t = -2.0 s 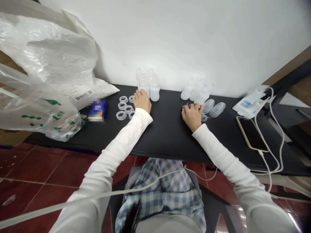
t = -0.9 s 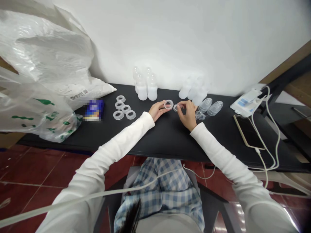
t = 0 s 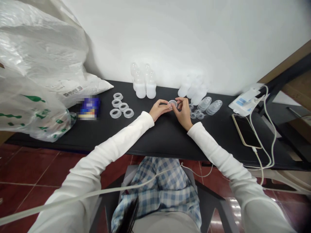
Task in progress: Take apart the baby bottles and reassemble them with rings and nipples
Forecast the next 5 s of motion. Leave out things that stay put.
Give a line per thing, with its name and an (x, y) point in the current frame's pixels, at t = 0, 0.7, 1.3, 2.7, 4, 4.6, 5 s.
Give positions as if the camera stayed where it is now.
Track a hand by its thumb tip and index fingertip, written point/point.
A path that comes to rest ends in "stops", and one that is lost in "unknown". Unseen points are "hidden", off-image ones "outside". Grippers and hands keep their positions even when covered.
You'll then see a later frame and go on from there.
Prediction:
right hand: (172, 103)/(175, 99) (168, 104)/(171, 104) (168, 104)/(171, 105) (169, 103)/(170, 103) (167, 106)/(169, 103) (170, 104)/(172, 101) (170, 103)/(172, 102)

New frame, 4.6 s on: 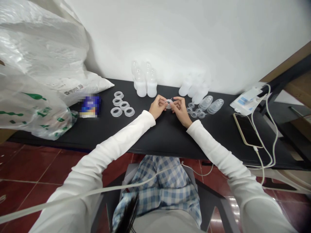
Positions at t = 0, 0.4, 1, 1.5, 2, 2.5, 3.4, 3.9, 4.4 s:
translucent screw ring: (169, 104) (169, 104) (195, 97) (188, 96) (176, 98) (172, 103) (172, 104) (172, 104) (176, 104)
clear silicone nipple: (170, 103) (170, 103) (198, 99) (191, 98) (180, 100) (177, 104) (176, 105) (176, 104) (180, 104)
frosted baby bottle body: (185, 88) (185, 88) (184, 87) (171, 98) (159, 98) (159, 101) (160, 100) (160, 101) (164, 102)
left hand: (170, 104)/(165, 102) (170, 104)/(166, 99) (186, 95)/(181, 87) (168, 105)/(165, 97) (155, 95)/(153, 91) (157, 92)/(153, 97) (158, 95)/(156, 94) (158, 94)/(156, 94) (165, 108)/(160, 95)
right hand: (171, 102)/(173, 100) (171, 102)/(173, 101) (194, 93)/(198, 95) (186, 96)/(188, 93) (178, 102)/(180, 98) (174, 106)/(173, 105) (174, 105)/(173, 98) (169, 109)/(171, 100) (175, 108)/(173, 100)

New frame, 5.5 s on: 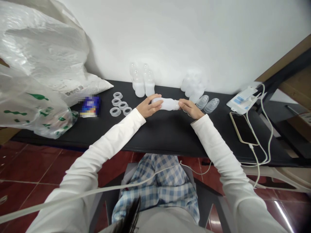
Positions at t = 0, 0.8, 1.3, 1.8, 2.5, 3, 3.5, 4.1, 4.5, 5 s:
translucent screw ring: (176, 105) (170, 101) (170, 102) (167, 98) (170, 108) (174, 107) (173, 106) (165, 88) (165, 88) (162, 84)
clear silicone nipple: hidden (175, 102) (174, 103) (172, 98) (174, 108) (176, 107) (178, 107) (166, 82) (166, 81) (163, 78)
frosted baby bottle body: (164, 104) (158, 100) (158, 101) (154, 97) (159, 107) (162, 107) (164, 106) (165, 95) (164, 94) (161, 91)
clear dome bottle cap: (204, 101) (207, 96) (208, 93) (186, 96) (175, 108) (177, 107) (178, 107) (166, 82) (166, 81) (163, 77)
left hand: (160, 108)/(159, 106) (159, 104)/(154, 93) (159, 103)/(154, 94) (152, 94)/(149, 92) (158, 95)/(156, 106) (166, 105)/(157, 105) (165, 111)/(161, 102) (166, 98)/(162, 96) (163, 102)/(160, 95) (146, 111)/(143, 106)
right hand: (177, 101)/(179, 110) (201, 98)/(204, 87) (206, 94)/(211, 83) (190, 94)/(185, 92) (177, 105)/(175, 104) (181, 98)/(178, 103) unknown

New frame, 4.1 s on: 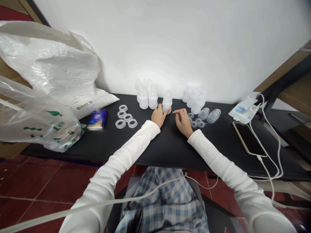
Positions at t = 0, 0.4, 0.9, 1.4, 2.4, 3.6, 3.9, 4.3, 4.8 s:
translucent screw ring: (168, 100) (167, 100) (164, 97) (161, 94) stops
clear silicone nipple: (168, 95) (168, 94) (165, 91) (161, 88) stops
frosted baby bottle body: (167, 106) (166, 106) (164, 103) (161, 101) stops
clear dome bottle cap: (168, 95) (168, 93) (165, 91) (161, 87) stops
translucent screw ring: (133, 123) (133, 123) (131, 124) (149, 117) (170, 114) (169, 113) (168, 112) (172, 114) (174, 116)
left hand: (169, 110)/(165, 107) (165, 113)/(162, 106) (149, 123)/(147, 118) (158, 121)/(161, 117) (169, 111)/(167, 112) (166, 109)/(167, 111) (166, 108)/(165, 110) (171, 108)/(169, 110) (173, 111)/(172, 113)
right hand: (177, 114)/(173, 113) (175, 116)/(170, 113) (167, 113)/(165, 107) (164, 113)/(162, 107) (182, 115)/(183, 115) (187, 115)/(179, 113) (180, 109)/(179, 106) (173, 112)/(178, 109) (175, 114)/(176, 109)

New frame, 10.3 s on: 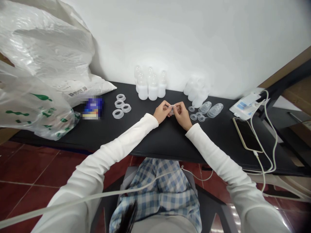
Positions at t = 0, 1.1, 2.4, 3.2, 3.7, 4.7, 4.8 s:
translucent screw ring: (172, 110) (173, 107) (186, 99) (198, 98) (185, 100) (178, 100) (177, 102)
clear silicone nipple: (172, 109) (173, 107) (186, 98) (199, 97) (187, 101) (183, 101) (182, 103)
frosted baby bottle body: (199, 100) (199, 100) (199, 100) (205, 98) (182, 100) (168, 102) (167, 103)
left hand: (174, 107)/(170, 108) (173, 110)/(170, 106) (169, 110)/(171, 106) (169, 110)/(172, 108) (174, 111)/(171, 96) (168, 107)/(169, 95) (167, 108)/(169, 95)
right hand: (171, 106)/(175, 107) (171, 107)/(174, 106) (183, 99)/(186, 96) (194, 95)/(196, 93) (180, 99)/(183, 100) (180, 103)/(182, 98) (179, 105)/(181, 100)

